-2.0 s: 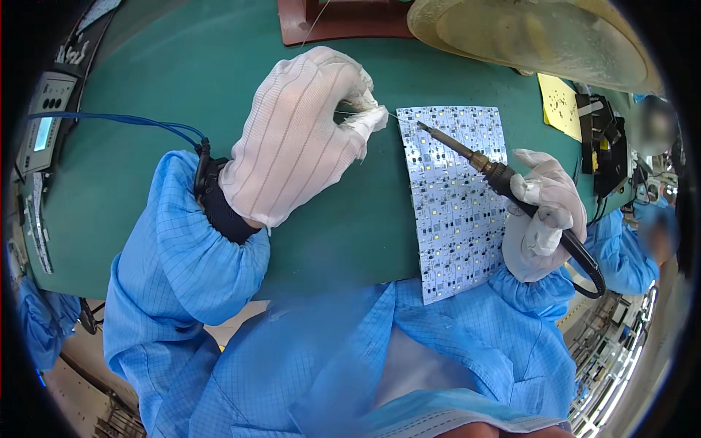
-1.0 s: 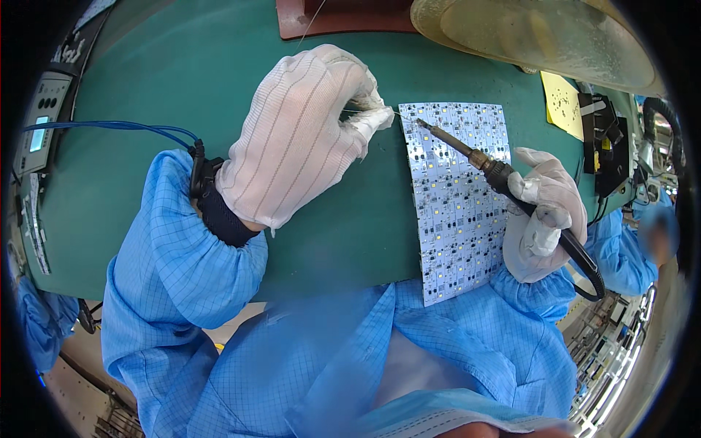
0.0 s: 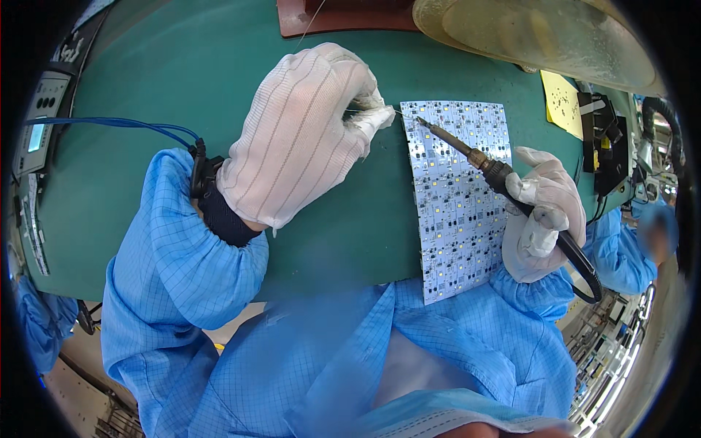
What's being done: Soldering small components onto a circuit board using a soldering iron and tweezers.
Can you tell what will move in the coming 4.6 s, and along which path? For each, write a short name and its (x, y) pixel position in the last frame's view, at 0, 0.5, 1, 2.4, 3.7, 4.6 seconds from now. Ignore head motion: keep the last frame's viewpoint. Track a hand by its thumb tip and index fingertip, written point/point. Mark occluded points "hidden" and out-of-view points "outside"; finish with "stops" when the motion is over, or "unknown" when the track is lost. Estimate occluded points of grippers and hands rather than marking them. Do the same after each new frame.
right hand: (546, 230)/(520, 190) (542, 234)/(514, 188) (521, 243)/(502, 196) (531, 255)/(505, 199) (538, 253)/(510, 192) (538, 249)/(510, 191)

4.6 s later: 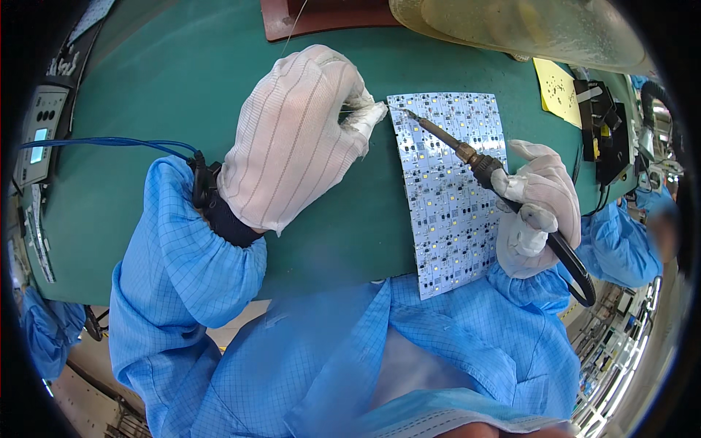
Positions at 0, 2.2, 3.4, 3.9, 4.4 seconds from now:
left hand: (363, 112)/(349, 101) (367, 112)/(359, 105) (373, 112)/(359, 106) stops
right hand: (534, 239)/(504, 182) (527, 229)/(504, 181) (520, 234)/(502, 179) (524, 241)/(502, 182) (525, 236)/(505, 177)

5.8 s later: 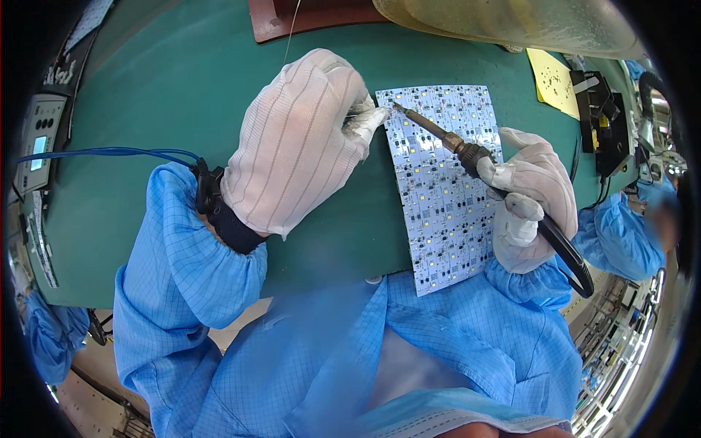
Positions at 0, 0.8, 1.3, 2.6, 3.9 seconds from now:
soldering iron with black handle: (474, 159) (477, 160) (477, 156) (601, 111) (483, 131)
thin solder wire: (387, 108) (389, 106) (390, 104) (369, 80) (367, 100)
left hand: (368, 115)/(352, 103) (371, 113)/(352, 101) (371, 113)/(352, 102) (347, 92)/(339, 79) (348, 108)/(343, 96)
right hand: (510, 226)/(494, 171) (513, 229)/(494, 172) (513, 220)/(495, 168) (579, 121)/(590, 106) (556, 149)/(509, 126)

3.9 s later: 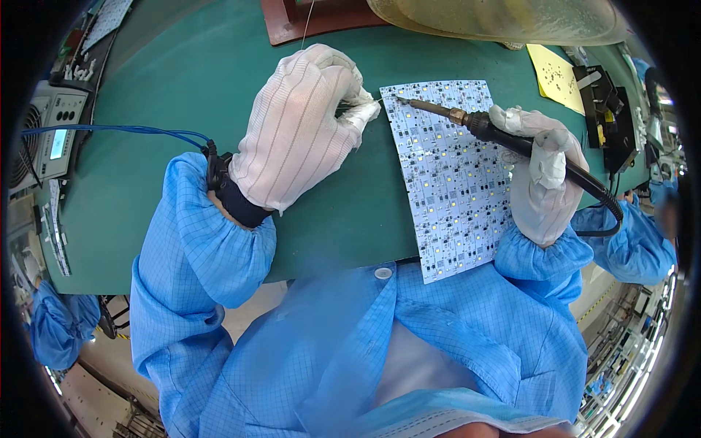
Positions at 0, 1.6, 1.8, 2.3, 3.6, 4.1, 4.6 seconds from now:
soldering iron with black handle: (485, 127) (490, 120) (487, 119) (526, 114) (514, 93) (565, 153) (558, 178)
thin solder wire: (377, 101) (362, 101) (366, 102) (357, 99) (283, 54) (296, 65) (311, 160)
white LED circuit board panel: (451, 177) (451, 177) (451, 177) (451, 177) (433, 145) stops
left hand: (360, 108)/(354, 97) (344, 114)/(330, 107) (350, 115)/(335, 109) (342, 115)/(328, 106) (335, 100)/(326, 104) (355, 119)/(343, 110) (397, 234)/(389, 196)
right hand: (554, 139)/(511, 122) (554, 127)/(526, 107) (549, 130)/(523, 109) (585, 138)/(546, 110) (550, 136)/(539, 97) (593, 179)/(572, 151) (528, 235)/(550, 198)

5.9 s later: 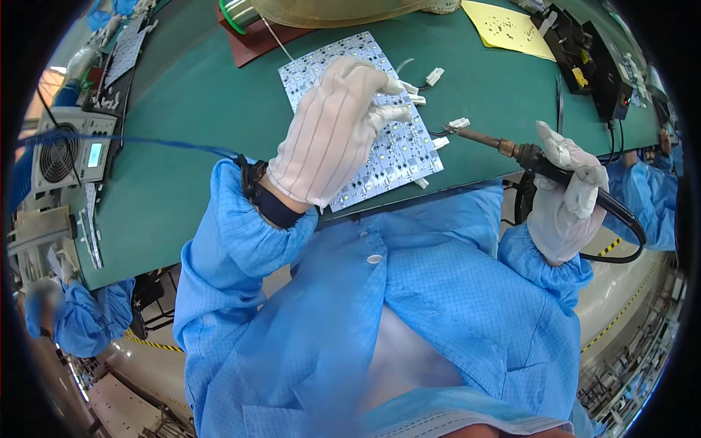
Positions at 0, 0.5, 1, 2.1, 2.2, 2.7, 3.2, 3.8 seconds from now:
soldering iron with black handle: (532, 158) (518, 160) (501, 152) (504, 153) (503, 154) (498, 154) (500, 156) (551, 123)
thin solder wire: (396, 70) (396, 132) (407, 142) (410, 140) (410, 140) (411, 143) (408, 139) (354, 88)
left hand: (393, 111)/(381, 93) (387, 144)/(382, 123) (395, 162)/(391, 134) (398, 160)/(393, 135) (398, 161)/(394, 135) (398, 162)/(395, 136) (396, 157)/(392, 131) (346, 101)/(335, 81)
right hand: (589, 179)/(558, 148) (596, 185)/(547, 159) (564, 151)/(519, 144) (570, 171)/(529, 145) (565, 165)/(524, 145) (560, 160)/(517, 149) (555, 164)/(519, 154) (594, 135)/(574, 120)

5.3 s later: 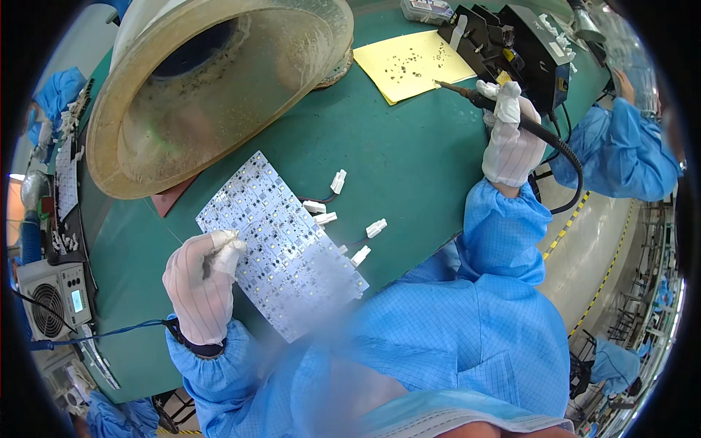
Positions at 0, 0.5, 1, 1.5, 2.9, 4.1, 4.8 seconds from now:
soldering iron with black handle: (484, 100) (482, 99) (491, 102) (488, 102) (430, 178) (378, 199) (353, 244)
thin solder wire: (240, 233) (243, 235) (215, 220) (229, 233) (257, 197) (293, 221) (294, 221)
left hand: (230, 246)/(220, 240) (233, 248)/(224, 242) (216, 238)/(208, 228) (221, 242)/(214, 237) (260, 216)/(243, 207) (293, 240)/(271, 225) (295, 241)/(273, 226)
right hand: (507, 84)/(489, 97) (504, 83)/(488, 95) (525, 92)/(502, 102) (510, 88)/(493, 99) (489, 145)/(448, 147) (433, 167)/(402, 177) (394, 283)/(382, 238)

